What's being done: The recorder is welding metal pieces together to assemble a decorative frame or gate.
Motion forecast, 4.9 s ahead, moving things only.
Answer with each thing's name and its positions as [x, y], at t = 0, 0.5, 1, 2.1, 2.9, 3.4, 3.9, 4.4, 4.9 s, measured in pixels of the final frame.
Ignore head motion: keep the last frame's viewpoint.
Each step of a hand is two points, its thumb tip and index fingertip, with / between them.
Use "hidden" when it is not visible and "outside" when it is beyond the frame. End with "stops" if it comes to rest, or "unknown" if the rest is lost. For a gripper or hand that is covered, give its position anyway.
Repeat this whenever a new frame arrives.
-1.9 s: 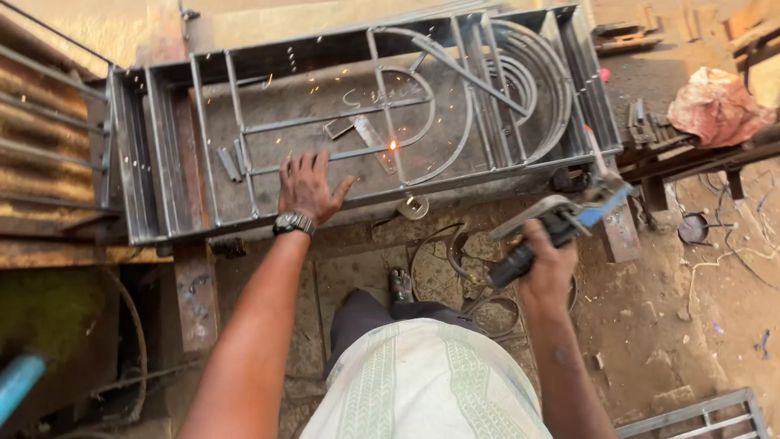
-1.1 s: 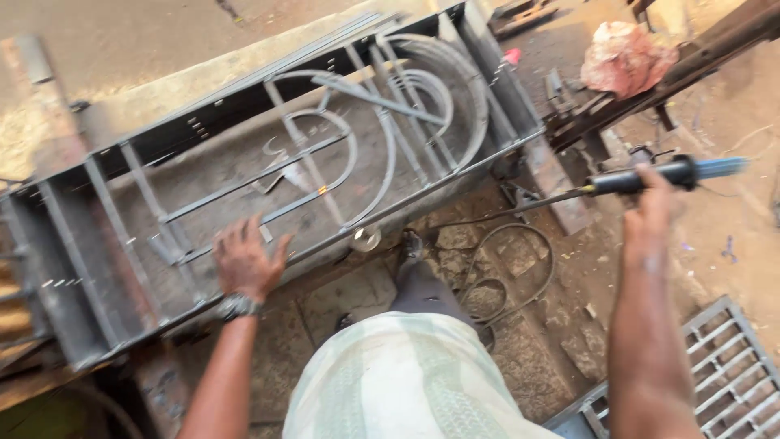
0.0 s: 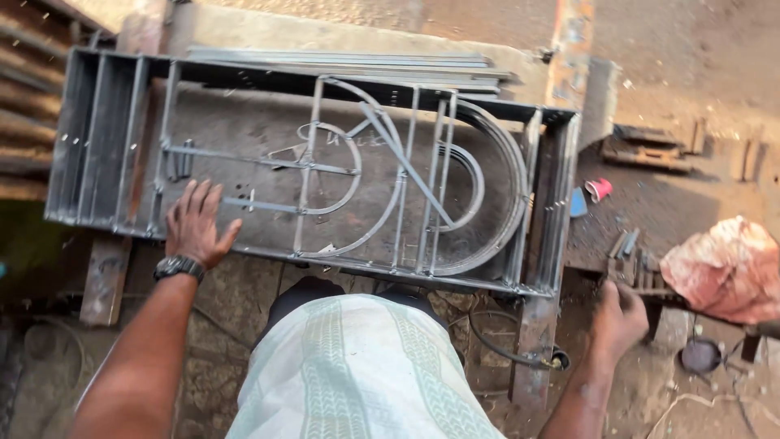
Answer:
long flat steel bar: [408, 166] [380, 153] [264, 141] [267, 122] [259, 124] [258, 126] [259, 126] [264, 123] [265, 125]
small round tape measure: [311, 276] [311, 276] [311, 276] [311, 276] [323, 281] [338, 286] [297, 285] [378, 428] outside
left hand: [237, 224]/[217, 186] [225, 224]/[202, 191] [267, 179]/[252, 138] [266, 128]/[266, 122] [259, 129]/[261, 125] [252, 132]/[255, 125] [258, 132]/[259, 127] [262, 131]/[264, 127] [264, 131]/[265, 128]
right hand: [610, 284]/[613, 283] [401, 201]/[408, 186] [303, 163]/[299, 154] [353, 327]/[364, 320] [318, 290]/[352, 275] [340, 293]/[357, 295] [312, 286]/[329, 263] [381, 434]/[400, 407] outside

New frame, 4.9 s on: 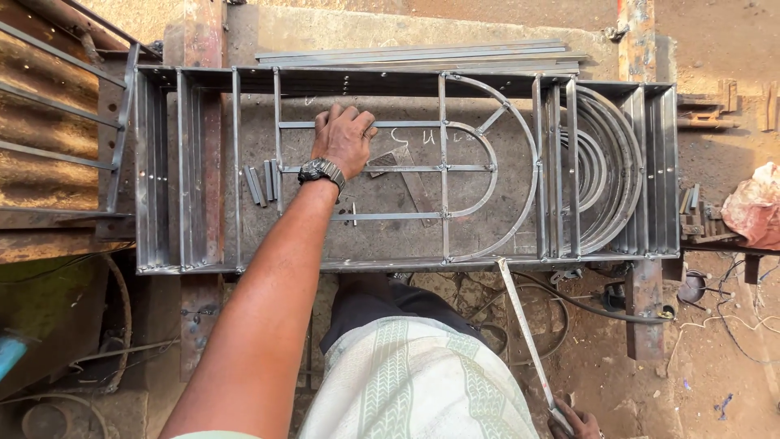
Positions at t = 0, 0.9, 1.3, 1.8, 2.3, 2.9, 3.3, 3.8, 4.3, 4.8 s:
long flat steel bar: [361, 124] [356, 122] [350, 130] [340, 129] [343, 128] [341, 122] [341, 124] [357, 119] [358, 122] [345, 113]
small round tape measure: [562, 421] [561, 404] [504, 343] hidden hidden hidden hidden [445, 290] [493, 263] [477, 264]
left hand: [374, 130]/[372, 127] [370, 128]/[368, 124] [357, 135]/[357, 127] [350, 132]/[350, 129] [350, 132]/[350, 130] [352, 128]/[350, 122] [350, 131]/[351, 125] [372, 125]/[370, 121] [370, 128]/[368, 122] [353, 125]/[351, 122]
right hand: [549, 419]/[555, 398] [549, 405]/[556, 383] [497, 356]/[484, 330] [315, 366]/[303, 326] [307, 345]/[303, 311] [310, 349]/[303, 326] [310, 346]/[303, 327] [443, 284]/[444, 278] [491, 268]/[506, 258] [681, 273]/[668, 285]

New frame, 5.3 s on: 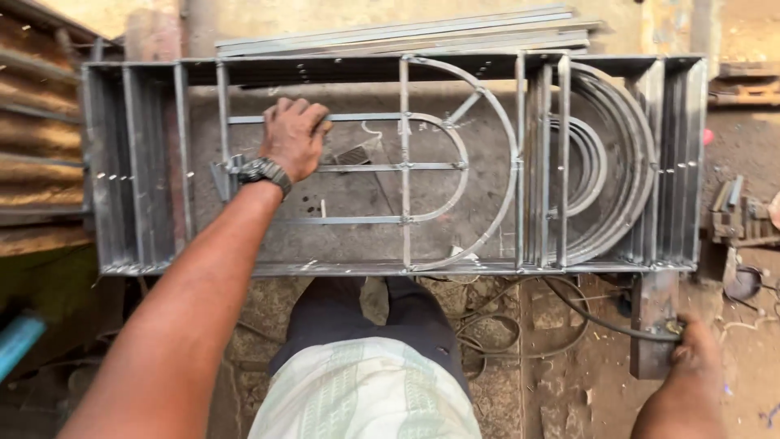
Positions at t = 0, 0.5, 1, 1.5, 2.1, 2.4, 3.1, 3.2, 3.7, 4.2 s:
blue and black welding electrode holder: [676, 327] [631, 309] [539, 274] [446, 217] [439, 219] [439, 217] [435, 221] [435, 222] [457, 222] [282, 170]
long flat steel bar: [316, 118] [326, 120] [332, 119] [329, 118] [328, 119] [328, 119] [330, 116] stops
left hand: [328, 124]/[326, 116] [340, 126]/[338, 120] [343, 129]/[344, 121] [338, 128]/[341, 119] [342, 127]/[340, 117] [341, 127]/[340, 117] [342, 126]/[342, 118] [342, 127]/[341, 118] [338, 132]/[343, 116] [341, 135]/[348, 121]

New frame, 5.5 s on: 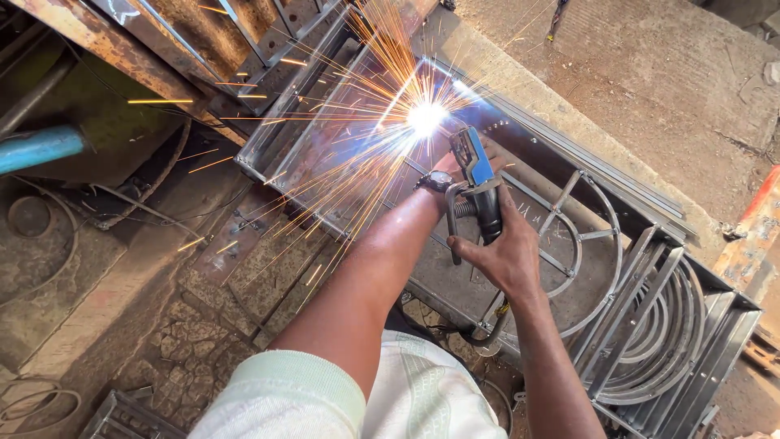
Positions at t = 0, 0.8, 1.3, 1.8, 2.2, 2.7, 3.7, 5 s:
blue and black welding electrode holder: [478, 180] [472, 184] [478, 180] [474, 179] [477, 180] [578, 266] outside outside
long flat steel bar: [490, 163] [489, 161] [489, 163] [489, 162] [492, 162] [482, 165] [474, 150] [450, 128]
left hand: [495, 173]/[499, 163] [499, 181]/[499, 164] [500, 181]/[498, 162] [508, 185]/[502, 157] [514, 188]/[504, 160] [521, 192]/[504, 169] [526, 189]/[508, 178] unknown
right hand: [453, 244]/[504, 183] [448, 246]/[500, 182] [452, 236]/[504, 183] [449, 240]/[501, 183] [451, 239]/[504, 180] [521, 308]/[574, 276] outside/[580, 436] outside

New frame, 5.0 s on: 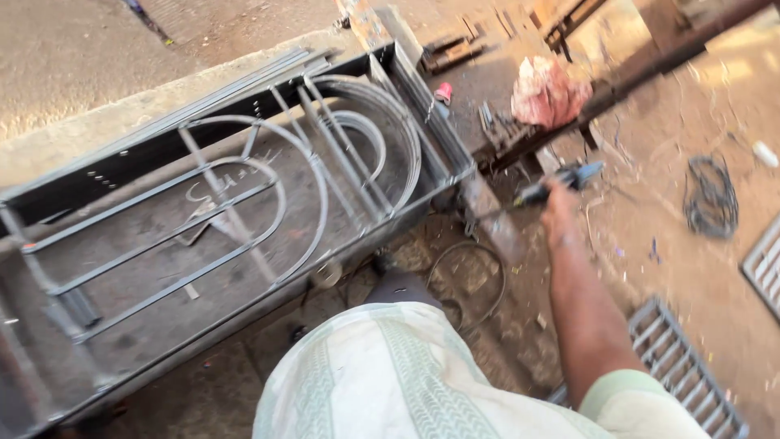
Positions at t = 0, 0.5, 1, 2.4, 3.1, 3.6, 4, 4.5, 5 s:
blue and black welding electrode holder: [558, 184] [497, 188] [507, 161] stops
short flat steel piece: hidden [483, 99] [490, 84] [297, 118] [294, 125] [295, 117] [295, 117] [295, 117] hidden
right hand: [544, 178]/[551, 175] [478, 186]/[472, 194] [496, 77]/[499, 71] [311, 116]/[293, 110] [311, 120]/[294, 114] [337, 38]/[325, 31] [441, 51]/[433, 47] [438, 75]/[427, 75] [418, 29]/[404, 41]

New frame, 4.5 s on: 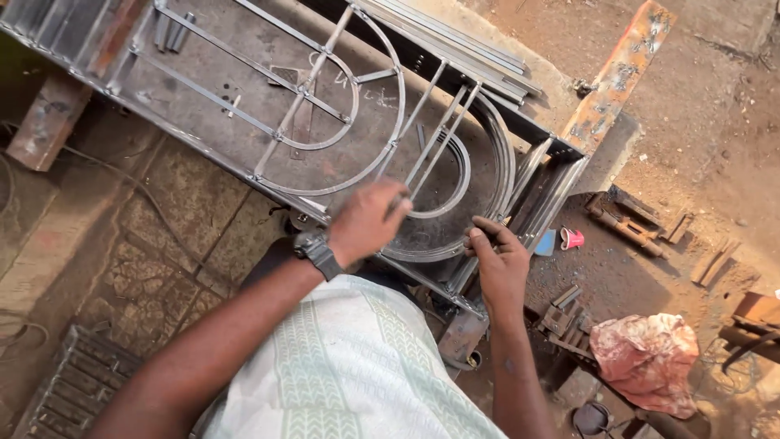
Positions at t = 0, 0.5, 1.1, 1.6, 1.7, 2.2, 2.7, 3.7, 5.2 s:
blue and black welding electrode holder: [473, 360] [473, 360] [473, 360] [473, 360] [473, 360] [473, 360] [473, 360] [473, 360] [545, 373]
short flat steel piece: [420, 134] hidden hidden [416, 110] [417, 107] [418, 110] [426, 128] [353, 120] [358, 116]
left hand: [409, 204]/[404, 195] [431, 120]/[430, 131] [415, 130]/[416, 135] [428, 113]/[420, 123] [434, 107]/[427, 118] [443, 102]/[442, 112] [414, 136]/[416, 129] [370, 123]/[368, 129] [372, 119]/[372, 129]
right hand: [475, 232]/[476, 220] [509, 183]/[491, 175] [498, 265]/[478, 254] [513, 273]/[493, 261] [509, 270]/[488, 259] [478, 264]/[459, 258] [440, 149]/[433, 139] [494, 343]/[489, 343] [596, 386]/[595, 353]

